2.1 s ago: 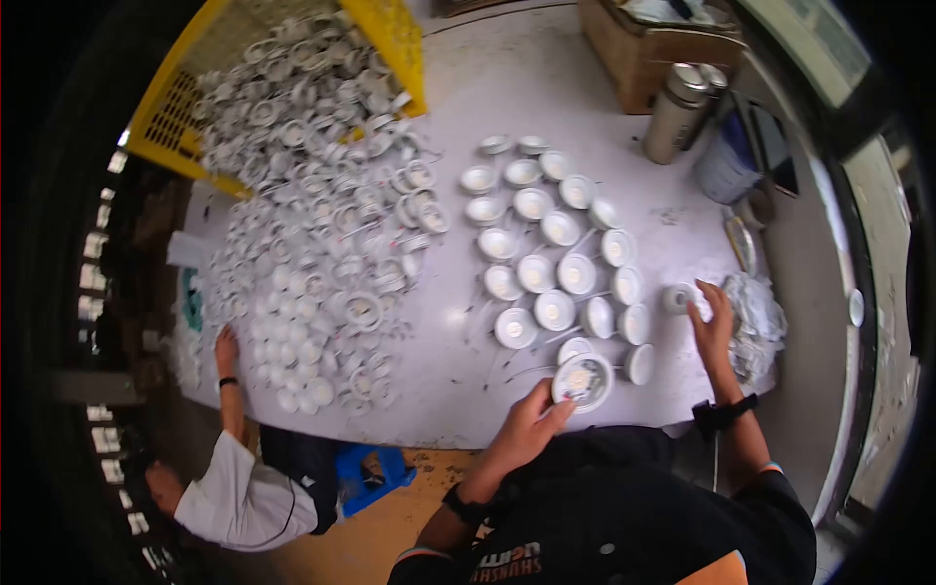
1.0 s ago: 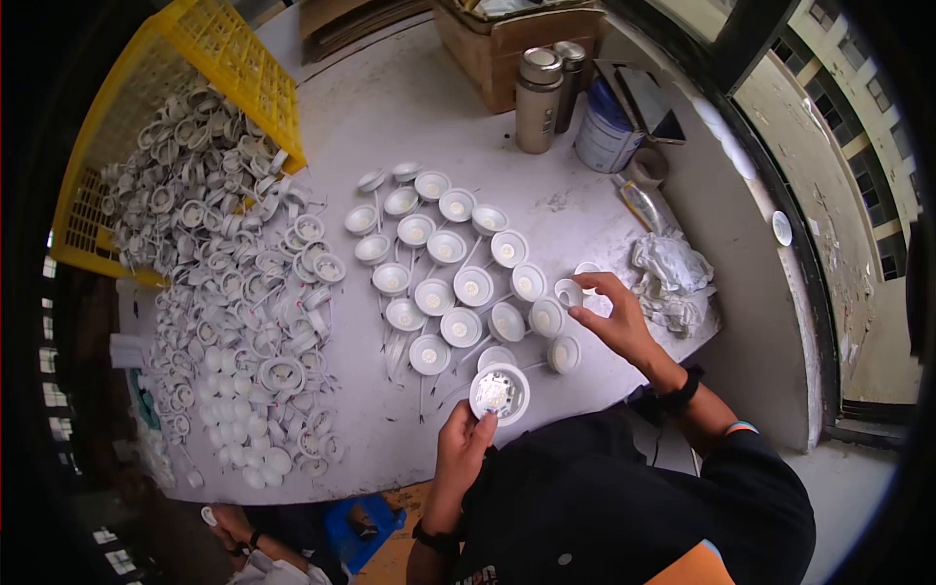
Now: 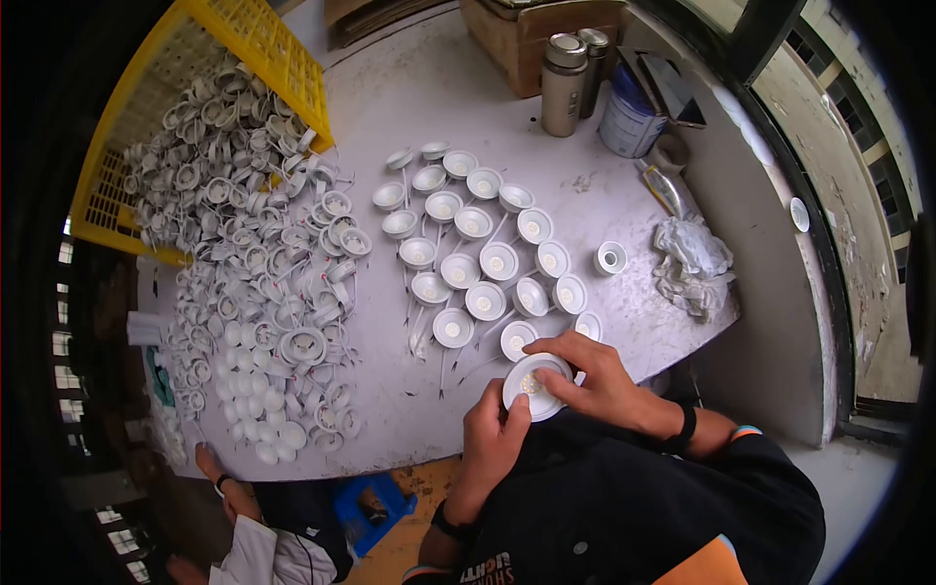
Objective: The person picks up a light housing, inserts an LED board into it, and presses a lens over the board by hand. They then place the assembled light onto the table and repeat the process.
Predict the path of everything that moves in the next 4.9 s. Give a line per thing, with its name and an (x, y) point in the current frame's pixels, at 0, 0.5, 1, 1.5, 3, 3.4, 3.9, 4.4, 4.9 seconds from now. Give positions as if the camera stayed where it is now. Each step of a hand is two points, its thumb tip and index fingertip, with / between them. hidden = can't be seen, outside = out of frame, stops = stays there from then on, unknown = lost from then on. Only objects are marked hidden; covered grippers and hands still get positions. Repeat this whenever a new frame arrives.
white LED light housing: (537, 386) (530, 386) (529, 380) (521, 378) (478, 354) stops
white LED light housing: hidden hidden hidden hidden (371, 423) (475, 434) (517, 393) (529, 364) (513, 357)
white cup-shaped lens: (537, 386) (530, 385) (529, 380) (521, 378) (478, 354) stops
left hand: (523, 394)/(518, 390) (520, 377)/(509, 385) (513, 377)/(513, 376) (505, 386)/(508, 379) (369, 427)/(358, 428) (458, 422)/(456, 417) (507, 415)/(499, 400) (518, 382)/(522, 376) (505, 372)/(508, 367)
right hand: (545, 377)/(531, 348) (537, 378)/(524, 347) (536, 369)/(523, 336) (532, 378)/(514, 348) (534, 374)/(524, 357) (490, 430)/(472, 405) (505, 405)/(502, 384) (534, 356)/(521, 344) (609, 278)/(620, 239)

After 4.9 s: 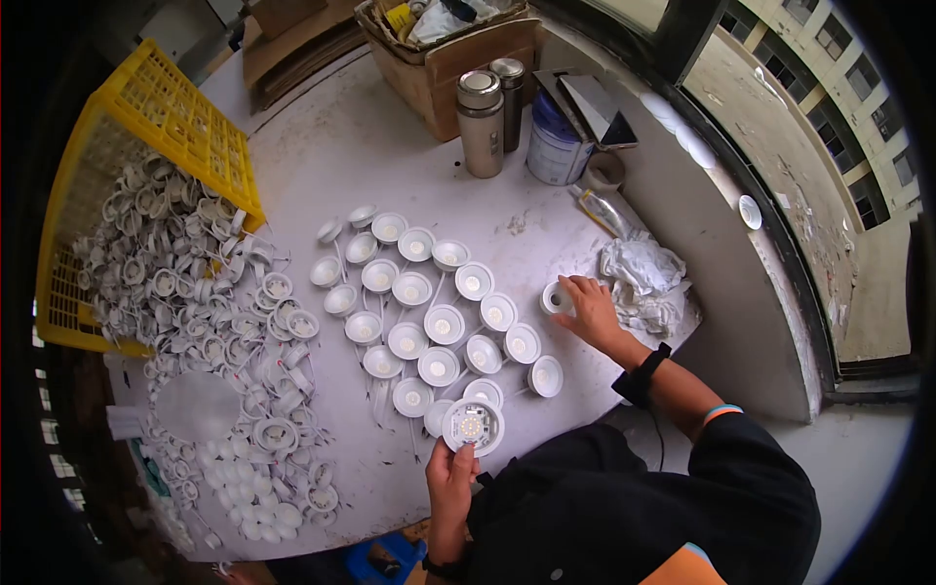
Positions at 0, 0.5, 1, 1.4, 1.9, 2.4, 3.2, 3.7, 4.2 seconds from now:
white LED light housing: (472, 427) (480, 432) (483, 439) (493, 451) (491, 458) (489, 460) (474, 447) (478, 442) (415, 388)
white cup-shaped lens: (557, 298) (559, 299) (491, 437) (493, 449) (492, 456) (489, 459) (475, 446) (478, 442) (416, 388)
left hand: (467, 444)/(470, 436) (474, 449)/(476, 441) (479, 459)/(480, 442) (485, 468)/(484, 443) (482, 456)/(475, 455) (479, 454)/(469, 445) (464, 437)/(463, 433) (456, 442)/(468, 433) (414, 406)/(419, 401)
right hand: (559, 318)/(563, 277) (560, 313)/(565, 279) (509, 463)/(480, 409) (505, 447)/(483, 408) (499, 448)/(480, 421) (496, 449)/(477, 428) (483, 437)/(465, 410) (487, 428)/(471, 410) (470, 395)/(460, 358)

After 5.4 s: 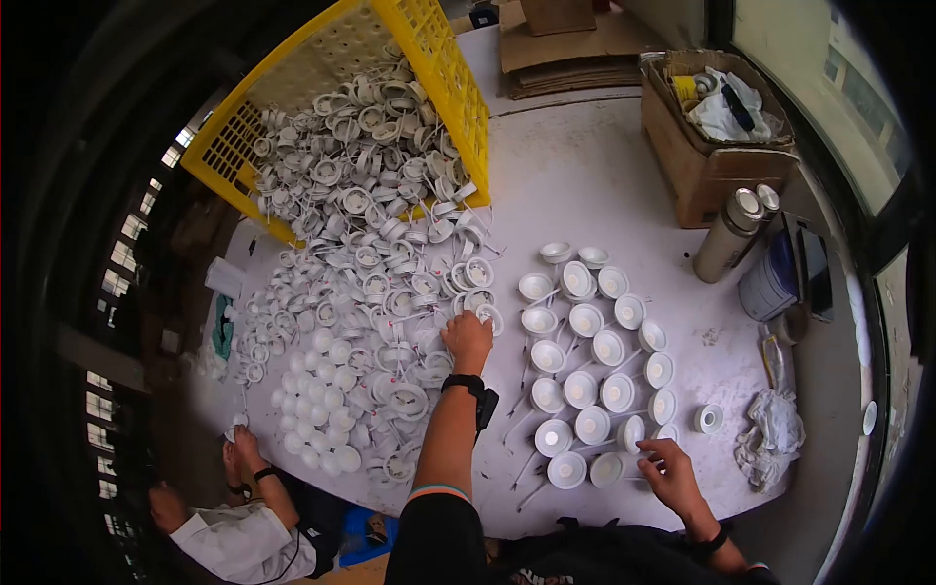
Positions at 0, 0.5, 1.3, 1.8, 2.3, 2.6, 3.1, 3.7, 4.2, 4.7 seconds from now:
white LED light housing: (486, 320) (488, 382) (608, 526) (620, 502) (596, 491) (607, 496) (615, 500) (624, 495) (630, 510) (629, 521)
white cup-shaped lens: (708, 418) (708, 418) (708, 418) (708, 418) (711, 418) (711, 418) (711, 419) (703, 436) (638, 511) (625, 519)
left hand: (486, 319)/(469, 316) (480, 372)/(479, 364) (591, 543)/(588, 521) (606, 518)/(605, 501) (587, 496)/(590, 480) (596, 502)/(600, 487) (602, 506)/(604, 491) (597, 495)/(608, 492) (605, 513)/(614, 504) (613, 511)/(609, 505)
right hand: (642, 464)/(642, 446) (632, 475)/(627, 459) (605, 533)/(604, 510) (604, 512)/(613, 483) (704, 431)/(726, 402) (707, 428)/(722, 406) (702, 433)/(724, 403) (696, 456)/(718, 426) (631, 529)/(652, 481) (638, 518)/(640, 490)

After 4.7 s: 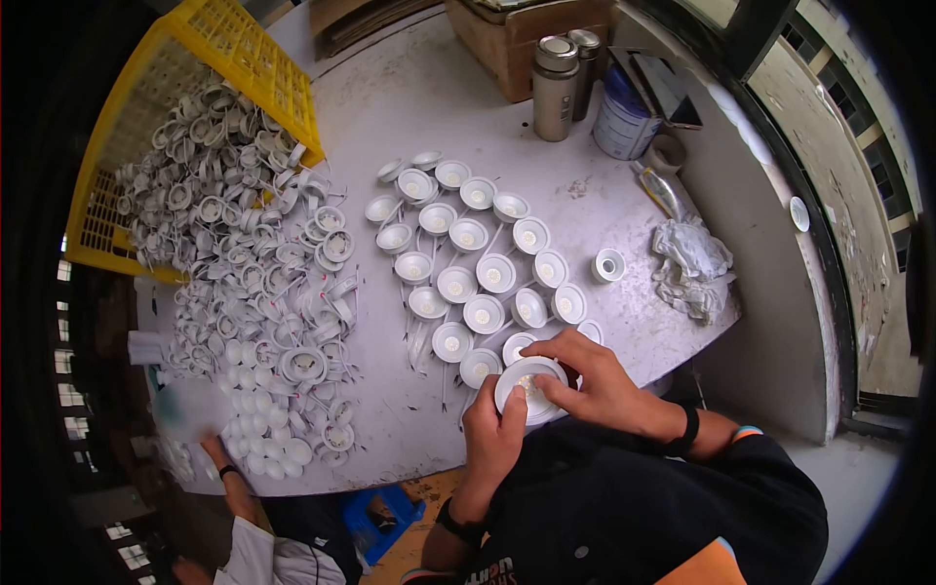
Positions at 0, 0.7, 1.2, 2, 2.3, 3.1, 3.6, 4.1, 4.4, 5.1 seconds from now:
white LED light housing: (531, 390) (532, 386) (517, 376) (446, 252) (431, 217) stops
white LED light housing: (303, 366) (303, 366) (303, 366) (303, 366) (303, 366) (303, 366) (280, 368) (485, 437) (502, 395) (528, 370)
white cup-shaped lens: (531, 390) (532, 386) (517, 375) (446, 251) (431, 217) stops
left hand: (517, 387)/(515, 383) (518, 379)/(514, 380) (506, 367)/(506, 369) (444, 259)/(443, 260) (432, 222)/(422, 233) (320, 375)/(309, 375) (270, 370)/(272, 370) (490, 423)/(469, 400) (520, 424)/(479, 395) (522, 399)/(513, 376)
right hand: (545, 384)/(530, 352) (539, 376)/(528, 351) (535, 377)/(518, 351) (554, 307)/(547, 284) (552, 324)/(546, 312) (548, 355)/(540, 341) (542, 381)/(535, 367) (497, 424)/(480, 389) (505, 407)/(495, 379) (546, 350)/(527, 336)

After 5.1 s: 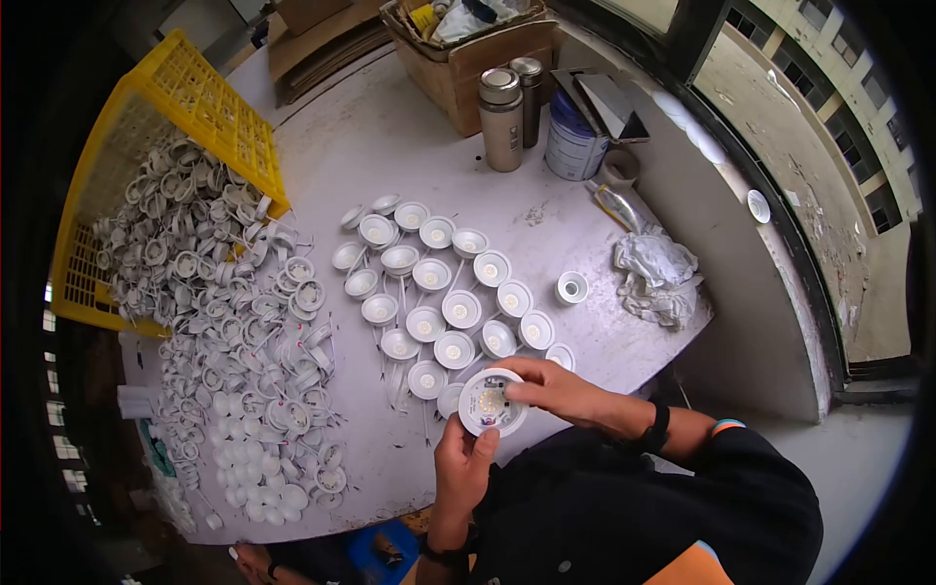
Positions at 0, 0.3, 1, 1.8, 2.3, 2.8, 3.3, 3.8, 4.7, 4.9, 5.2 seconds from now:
white LED light housing: (493, 402) (491, 397) (502, 390) (507, 419) (502, 421) (506, 414) (493, 373) (435, 266) (446, 261) stops
white LED light housing: hidden hidden hidden hidden hidden hidden hidden hidden hidden (327, 458) (353, 457)
white cup-shaped lens: (572, 288) (572, 287) (541, 320) (508, 419) (503, 421) (507, 413) (494, 373) (436, 267) (446, 261) stops
left hand: (491, 429)/(483, 408) (490, 418)/(485, 403) (497, 413)/(496, 401) (495, 436)/(495, 420) (494, 436)/(487, 420) (498, 431)/(488, 413) (478, 389)/(474, 382) (428, 268)/(419, 282) (349, 424)/(340, 421) (334, 459)/(321, 456) (342, 460)/(337, 462)
right hand: (509, 381)/(491, 369) (574, 307)/(580, 267) (556, 340)/(555, 295) (521, 416)/(498, 380) (514, 410)/(487, 380) (515, 405)/(489, 376) (503, 370)/(488, 341) (521, 348)/(512, 335) (525, 368)/(514, 357) (512, 391)/(501, 379) (501, 419)/(489, 407)

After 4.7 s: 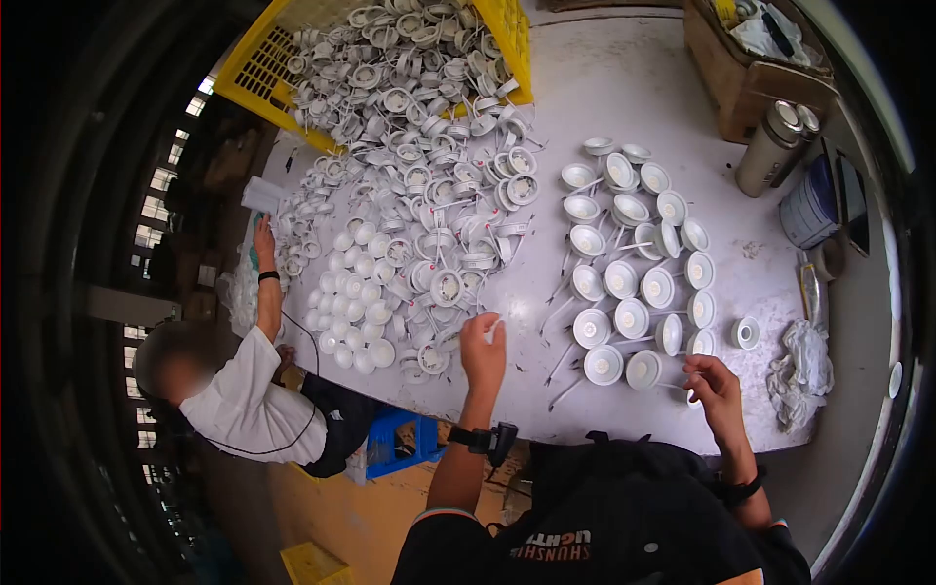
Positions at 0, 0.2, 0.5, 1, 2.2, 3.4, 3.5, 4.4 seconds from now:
white LED light housing: hidden (444, 340) (482, 356) (637, 422) (664, 395) (669, 387) (670, 392) (670, 409)
white cup-shaped lens: (746, 333) (746, 333) (746, 333) (746, 333) (746, 333) (706, 384) (687, 394) (669, 408)
left hand: (499, 325)/(492, 317) (450, 345)/(439, 335) (470, 352)/(462, 351) (620, 441)/(614, 409) (656, 422)/(648, 403) (652, 392)/(659, 385) (650, 398)/(659, 387) (651, 413)/(658, 401)
right hand: (691, 376)/(686, 360) (671, 389)/(668, 372) (651, 407)/(648, 390) (644, 422)/(639, 400) (649, 404)/(661, 373) (696, 420)/(727, 360) (679, 428)/(706, 368) (686, 409)/(685, 375)

